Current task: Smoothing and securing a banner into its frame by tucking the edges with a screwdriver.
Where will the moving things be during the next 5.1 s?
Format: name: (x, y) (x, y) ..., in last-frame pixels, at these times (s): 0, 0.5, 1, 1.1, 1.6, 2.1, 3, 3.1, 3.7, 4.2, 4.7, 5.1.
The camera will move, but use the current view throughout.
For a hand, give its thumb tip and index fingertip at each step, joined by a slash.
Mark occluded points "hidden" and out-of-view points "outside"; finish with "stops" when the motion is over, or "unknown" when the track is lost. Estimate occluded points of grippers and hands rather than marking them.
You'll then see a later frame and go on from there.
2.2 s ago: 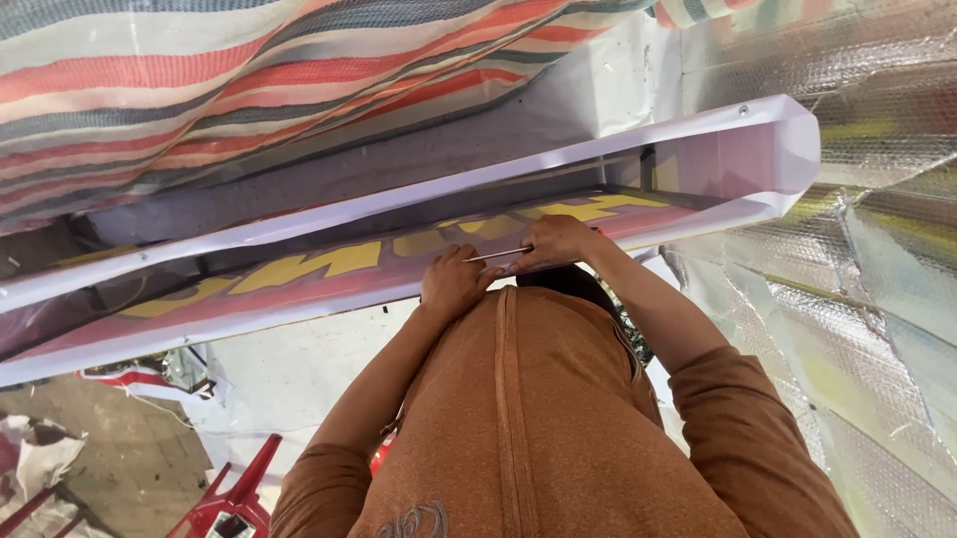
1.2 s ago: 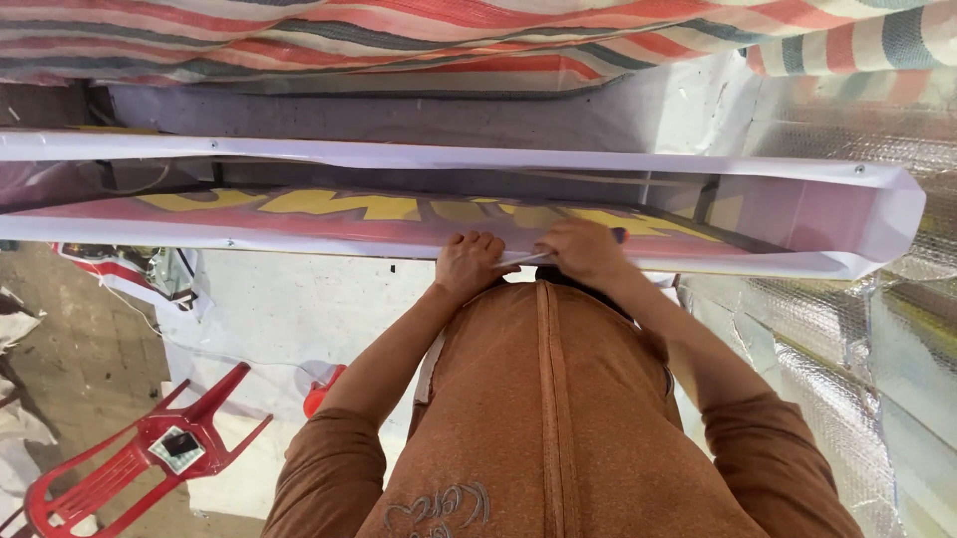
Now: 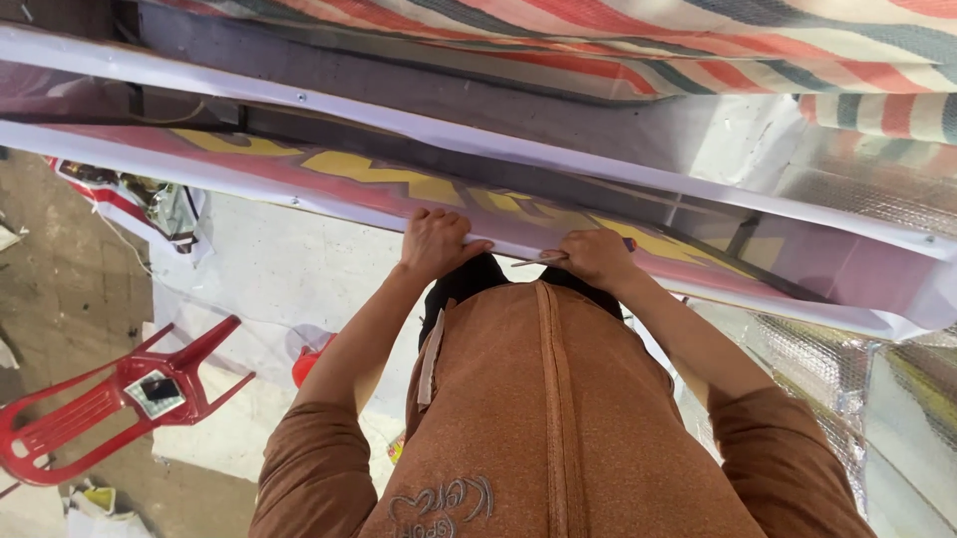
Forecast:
screwdriver with blue and red handle: (571, 254) (512, 243) (505, 240) (493, 237) (489, 226) (454, 221) (505, 271) (500, 267) (533, 294) (510, 270) (513, 270) (559, 298)
long box sign frame with red and yellow banner: (464, 179) (448, 169) (427, 164) (423, 165) (417, 168) (410, 167) (421, 171) (420, 172) (451, 180) (462, 181) stops
left hand: (489, 245)/(461, 233) (449, 229)/(435, 225) (441, 242)/(419, 222) (443, 243)/(420, 224) (441, 251)/(419, 225) (440, 250)/(422, 223) (427, 237)/(413, 221) (426, 238)/(413, 221) (427, 237)/(416, 221) (451, 253)/(455, 228) (474, 249)/(473, 230) (479, 253)/(466, 232)
right hand: (544, 259)/(570, 261) (484, 255)/(511, 251) (475, 251)/(506, 248) (466, 247)/(494, 246) (463, 226)/(489, 244) (429, 226)/(457, 236) (495, 259)/(493, 240) (484, 254)/(484, 236) (506, 285)/(521, 247) (507, 246)/(509, 235) (497, 248)/(511, 236) (559, 271)/(560, 252)

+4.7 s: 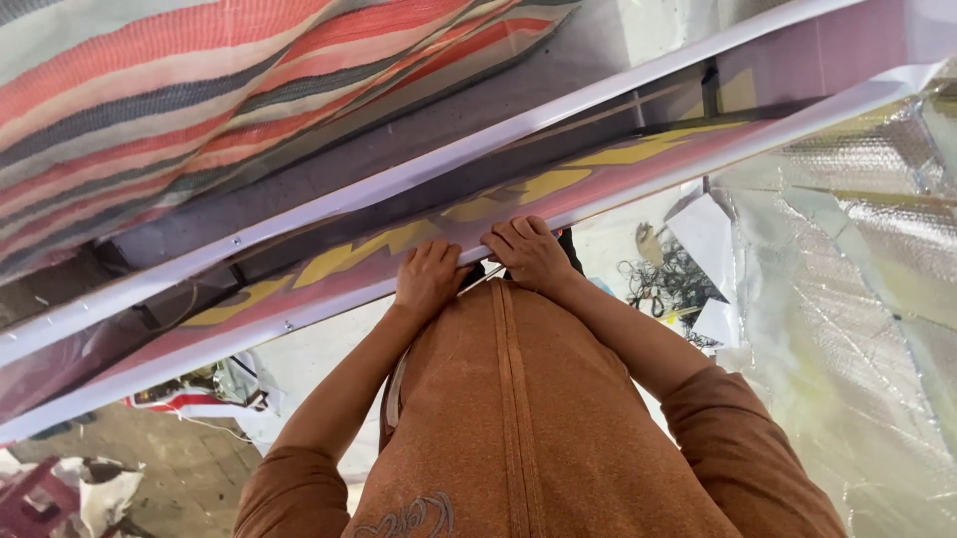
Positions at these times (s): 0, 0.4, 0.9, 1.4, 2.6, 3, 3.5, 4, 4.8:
screwdriver with blue and red handle: (508, 265) (565, 262) (558, 246) (554, 263) (615, 226) (619, 223) (634, 211) (615, 214) (604, 200)
long box sign frame with red and yellow banner: (426, 212) (420, 213) (420, 214) (432, 208) (455, 202) (476, 198) (487, 199) (475, 204) (455, 206)
left hand: (468, 267)/(456, 251) (476, 266)/(453, 257) (478, 268)/(454, 256) (512, 246)/(503, 240) (520, 248)/(506, 237) (560, 232)/(556, 216) (567, 237)/(549, 223) (566, 240)/(548, 227) (559, 232)/(532, 219)
right hand: (483, 255)/(488, 237) (548, 239)/(539, 222) (533, 234)/(534, 216) (527, 246)/(530, 229) (602, 220)/(596, 207) (592, 217)/(592, 197) (619, 213)/(612, 218) (593, 223)/(585, 206) (590, 230)/(597, 208)

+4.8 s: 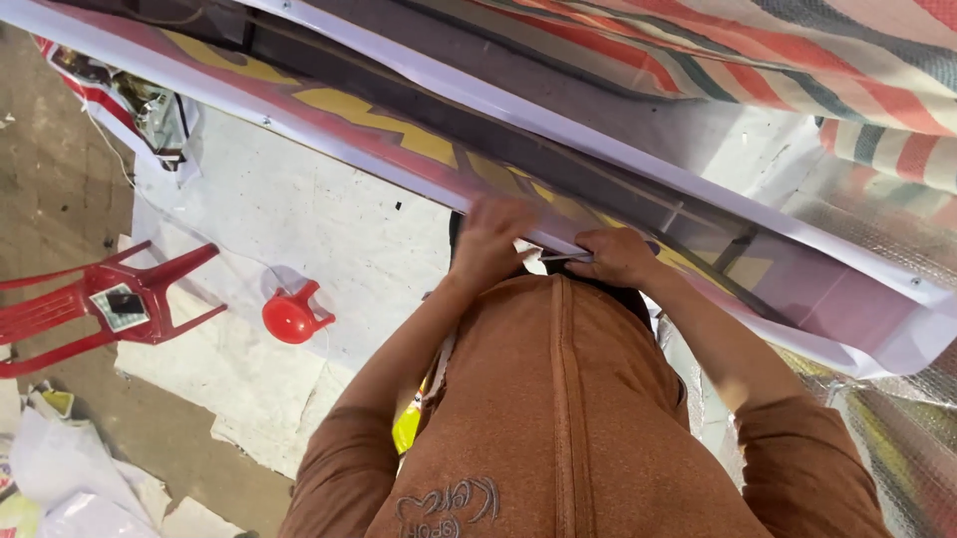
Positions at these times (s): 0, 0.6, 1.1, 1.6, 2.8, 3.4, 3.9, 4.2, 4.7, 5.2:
screwdriver with blue and red handle: (595, 256) (573, 242) (534, 207) (602, 304) (552, 436) (600, 373) (790, 425) (824, 417) (777, 373) (778, 345)
long box sign frame with red and yellow banner: (486, 152) (450, 140) (431, 135) (456, 145) (482, 151) (510, 159) (533, 166) (567, 179) (571, 187) (562, 187)
left hand: (544, 248)/(535, 219) (502, 233)/(475, 206) (496, 233)/(472, 204) (484, 232)/(472, 203) (486, 214)/(465, 181) (477, 222)/(463, 191) (472, 222)/(468, 195) (517, 234)/(523, 212) (591, 243)/(575, 235) (694, 299)/(675, 294)
right hand: (566, 268)/(585, 257) (531, 249)/(565, 253) (506, 205)/(516, 219) (591, 271)/(585, 275) (565, 423)/(544, 408) (620, 356)/(598, 339) (800, 399)/(789, 385) (830, 396)/(834, 384) (786, 351)/(775, 333) (775, 334)/(772, 329)

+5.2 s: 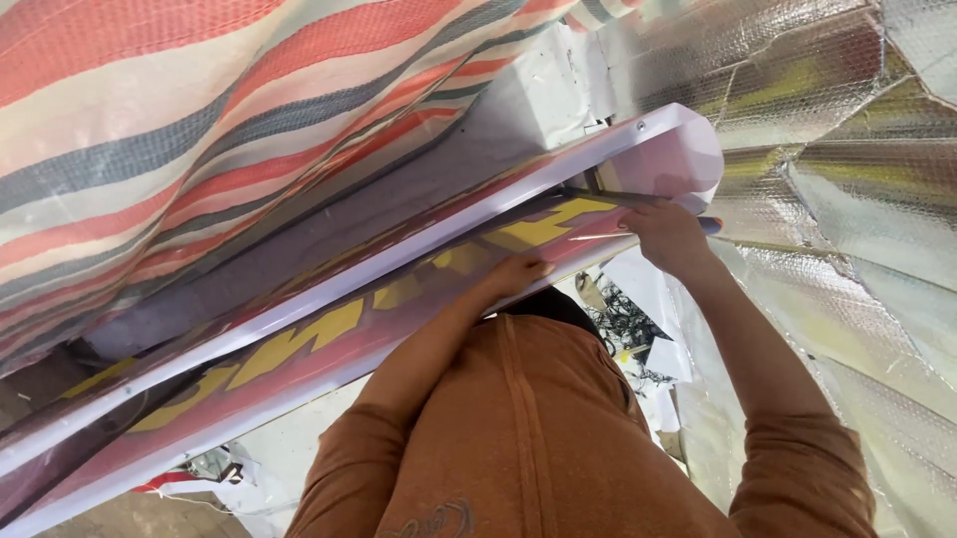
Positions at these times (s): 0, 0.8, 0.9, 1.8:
screwdriver with blue and red handle: (646, 232) (626, 252) (604, 235) (479, 213)
long box sign frame with red and yellow banner: (392, 294) (375, 304) (372, 304) (349, 327)
left hand: (553, 265)/(549, 268) (545, 258)/(539, 238) (513, 265)/(507, 247) (441, 237)/(438, 228)
right hand: (635, 228)/(631, 226) (610, 247)/(595, 229) (594, 238)/(573, 216) (460, 236)/(455, 214)

